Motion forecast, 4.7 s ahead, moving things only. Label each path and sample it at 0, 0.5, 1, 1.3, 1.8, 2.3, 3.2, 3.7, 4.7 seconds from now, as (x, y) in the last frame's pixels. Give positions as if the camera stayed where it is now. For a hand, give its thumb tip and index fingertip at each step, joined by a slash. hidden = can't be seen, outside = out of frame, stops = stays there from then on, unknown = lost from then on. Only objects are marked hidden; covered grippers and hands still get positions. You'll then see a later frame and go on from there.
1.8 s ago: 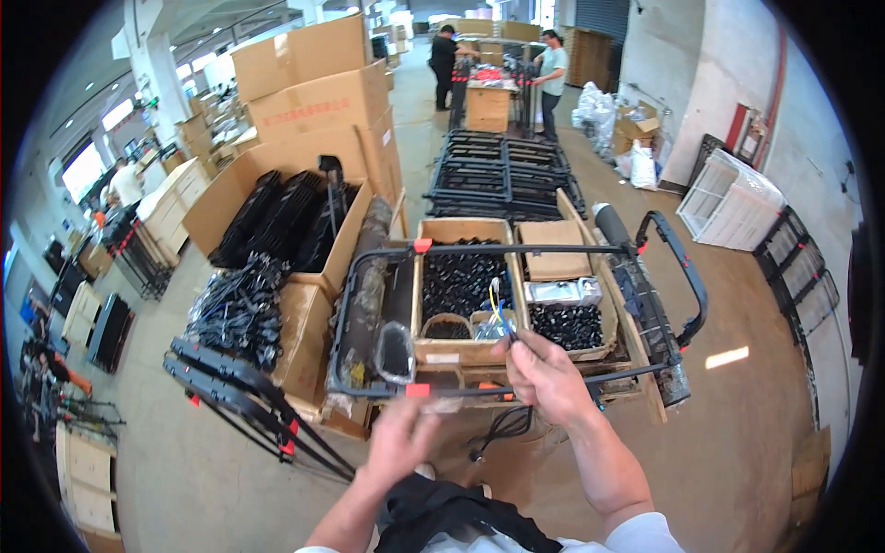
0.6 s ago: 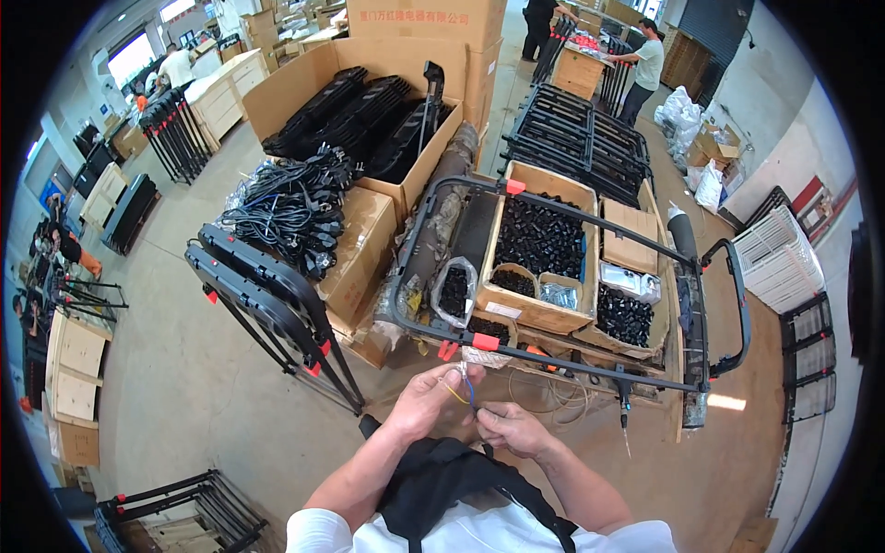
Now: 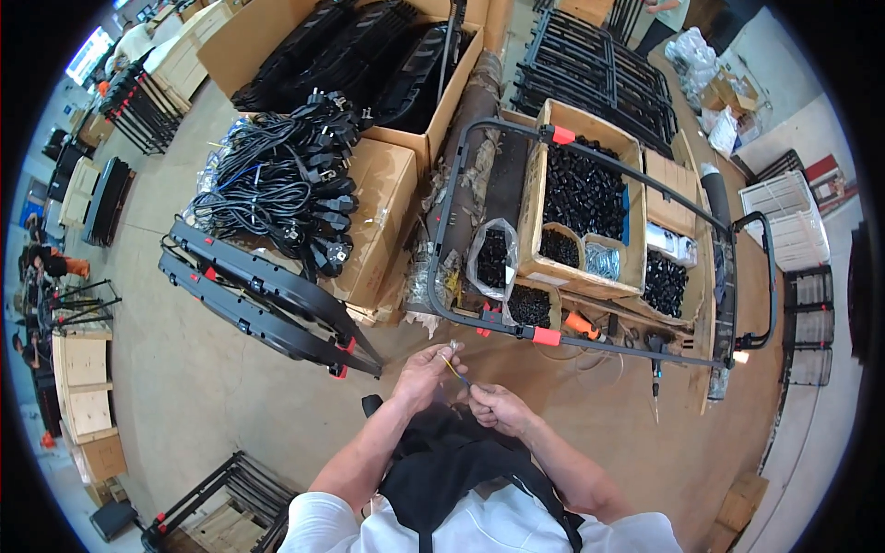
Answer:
black power cord with coloured wire ends: (469, 386) (475, 376) (473, 369) (465, 359) (460, 353) (468, 357) (438, 363) (464, 308) (465, 291)
left hand: (450, 349)/(460, 349) (465, 340)/(469, 345) (464, 335)/(467, 341) (450, 343)/(453, 342) (464, 393)/(463, 393) (453, 395)/(451, 400) (428, 396)/(437, 399) (461, 339)/(471, 341) (467, 336)/(474, 341)
right hand: (474, 386)/(462, 400) (481, 378)/(466, 388) (479, 372)/(463, 381) (472, 361)/(456, 369) (465, 356)/(462, 355) (468, 318)/(473, 317) (456, 277)/(455, 286) (498, 244)/(490, 253) (483, 265)/(477, 262)

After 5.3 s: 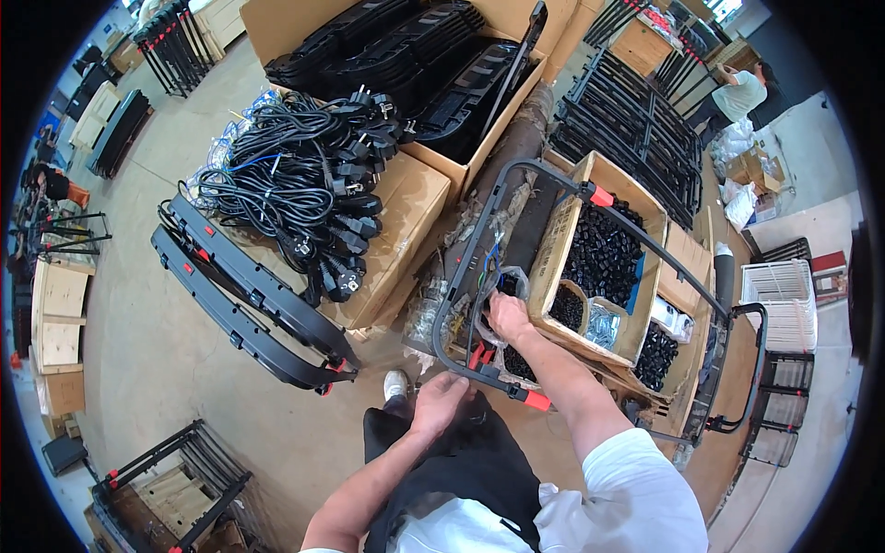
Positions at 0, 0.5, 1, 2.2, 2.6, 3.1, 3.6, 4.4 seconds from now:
black power cord with coloured wire ends: (467, 336) (469, 335) (469, 338) (477, 353) (476, 350) (475, 361) (441, 388) (441, 390)
left hand: (465, 380)/(470, 383) (465, 380)/(470, 384) (465, 377)/(471, 380) (457, 374)/(458, 376) (454, 369)/(453, 369) (452, 379)/(449, 382) (444, 392)/(443, 393) (444, 390)/(449, 393)
right hand: (492, 308)/(495, 300) (498, 303)/(502, 298) (502, 301)/(502, 295) (491, 389)/(482, 389) (463, 374)/(458, 374) (469, 387)/(467, 376) (459, 388)/(457, 376) (458, 394)/(450, 383)

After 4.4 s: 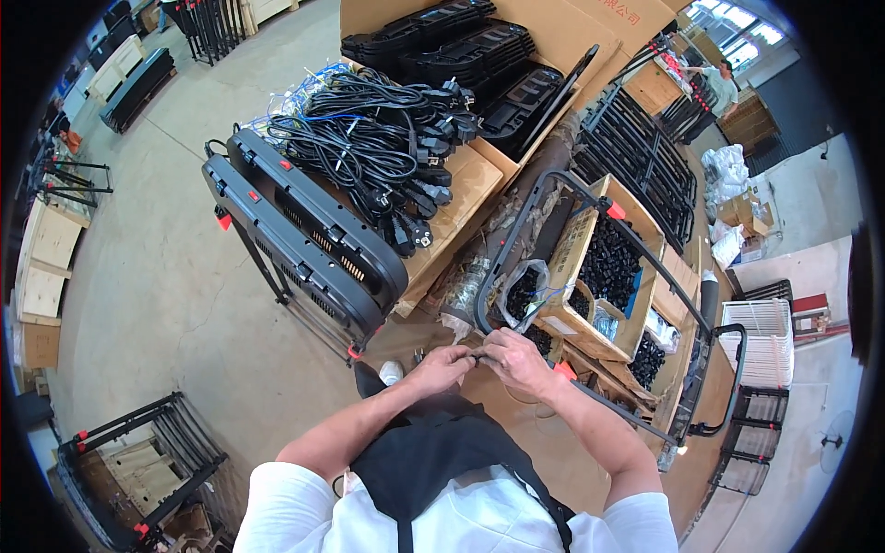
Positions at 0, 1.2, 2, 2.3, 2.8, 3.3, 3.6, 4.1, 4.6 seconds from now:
black power cord with coloured wire ends: (480, 354) (529, 356) (498, 344) (497, 338) (511, 340) (525, 332) stops
left hand: (470, 362)/(472, 367) (496, 373)/(499, 386) (471, 355)/(473, 364) (468, 354)/(465, 358) (477, 336)/(472, 348) (498, 308)/(479, 308) (510, 319)/(490, 314) stops
right hand: (489, 363)/(484, 351) (494, 366)/(503, 361) (480, 411)/(497, 383) (477, 410)/(497, 378) (478, 405)/(508, 370) (470, 406)/(503, 368) (462, 399)/(497, 365) (458, 388)/(496, 363) (467, 402)/(481, 386)

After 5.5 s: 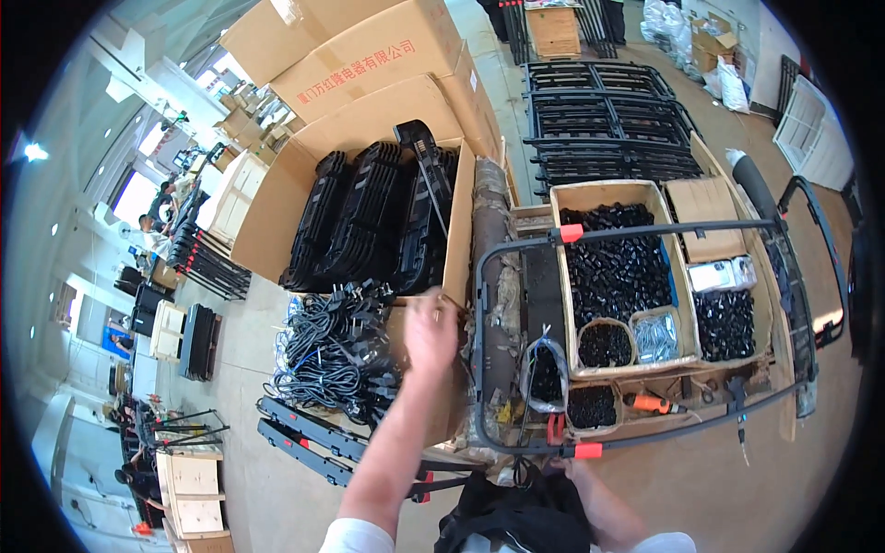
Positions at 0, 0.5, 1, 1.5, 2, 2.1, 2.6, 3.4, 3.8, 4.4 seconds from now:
black vented plastic cover: hidden (376, 195) (499, 320) (519, 344) (511, 344) (500, 338) stops
orange pneumatic screwdriver: (650, 404) (650, 404) (650, 404) (650, 404) (650, 404) (650, 404) (650, 404) (679, 417) (675, 457) (724, 415)
left hand: (454, 308)/(443, 294) (369, 233)/(365, 241) (469, 408)/(470, 400) (496, 420)/(479, 395) (500, 413)/(485, 392) (542, 406)/(541, 394) (570, 421)/(589, 414) (606, 403)/(598, 410) (608, 401)/(608, 407) (612, 373)/(616, 378)
right hand: (557, 445)/(559, 442) (612, 481)/(609, 475) (517, 372)/(520, 361) (533, 375)/(533, 373) (567, 422)/(569, 421) (588, 462)/(585, 468) (629, 417)/(622, 421) (667, 418)/(662, 412) (661, 453)/(665, 445) (695, 421)/(713, 388)

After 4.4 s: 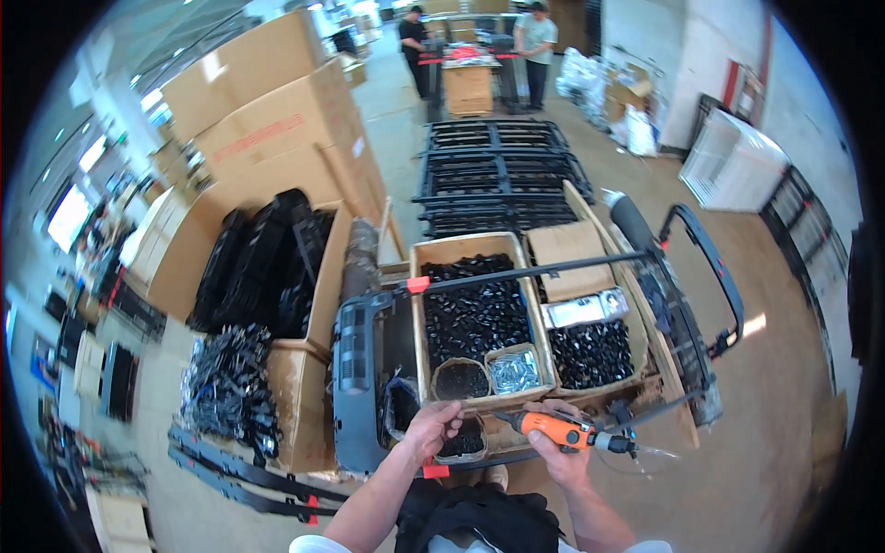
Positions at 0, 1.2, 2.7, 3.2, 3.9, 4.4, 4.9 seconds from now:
black vented plastic cover: (357, 387) (357, 387) (368, 369) (368, 369) (370, 392) stops
orange pneumatic screwdriver: (556, 430) (347, 372) (325, 364) (326, 366) (349, 378) (435, 436) (450, 468)
left hand: (459, 403)/(465, 408) (359, 395)/(371, 391) (376, 400)/(390, 399) (375, 399)/(389, 394) (374, 407)/(387, 400) (403, 446)/(418, 444) (423, 466)/(437, 464)
right hand: (531, 438)/(547, 408) (350, 386)/(357, 356) (332, 380)/(331, 353) (334, 381)/(331, 364) (357, 393)/(361, 358) (435, 450)/(434, 417) (454, 481)/(454, 447)

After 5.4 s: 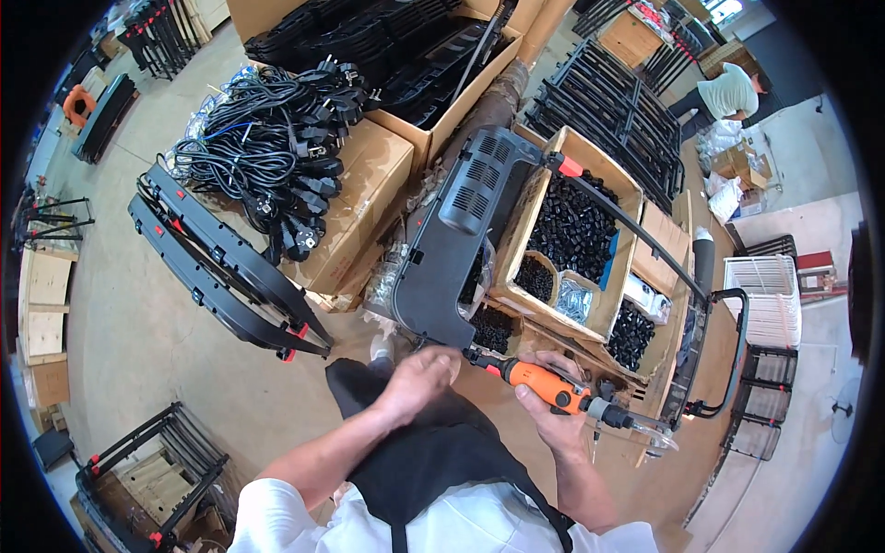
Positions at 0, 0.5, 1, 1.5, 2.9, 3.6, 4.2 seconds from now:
orange pneumatic screwdriver: (549, 387) (528, 384) (498, 381) (497, 375) (459, 363) (486, 347) (476, 310)
left hand: (451, 360)/(462, 358) (448, 325)/(456, 317) (452, 321)/(451, 321) (427, 346)/(438, 358) (425, 356)/(434, 358) (411, 316)/(426, 321) (409, 295)/(427, 295)
right hand: (518, 390)/(541, 356) (500, 387)/(518, 353) (471, 387)/(479, 360) (475, 385)/(483, 356) (434, 369)/(439, 342) (452, 358)/(467, 314) (441, 321)/(455, 278)

